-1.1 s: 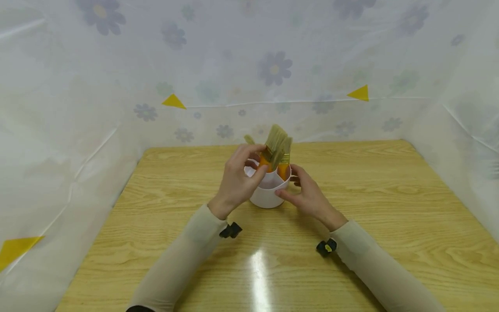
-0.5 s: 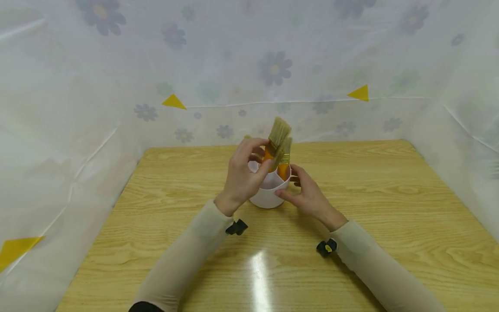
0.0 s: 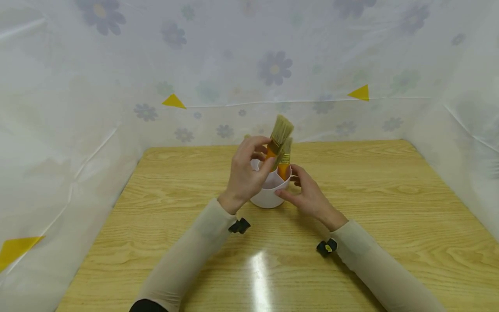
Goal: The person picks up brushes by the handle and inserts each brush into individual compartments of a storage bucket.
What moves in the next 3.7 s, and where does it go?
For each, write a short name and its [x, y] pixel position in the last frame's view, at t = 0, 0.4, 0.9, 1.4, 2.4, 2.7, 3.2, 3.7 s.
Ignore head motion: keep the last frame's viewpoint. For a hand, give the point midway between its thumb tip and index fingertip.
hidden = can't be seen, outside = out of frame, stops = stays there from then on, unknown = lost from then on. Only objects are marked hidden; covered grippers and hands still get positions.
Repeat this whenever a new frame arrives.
bunch of orange-handled paintbrushes: [276, 144] [275, 147] [273, 155] [272, 160] [273, 168] [277, 171] stops
left hand: [275, 149] [274, 152] [274, 159] [272, 165] [273, 170] [274, 170] [277, 174] [277, 174]

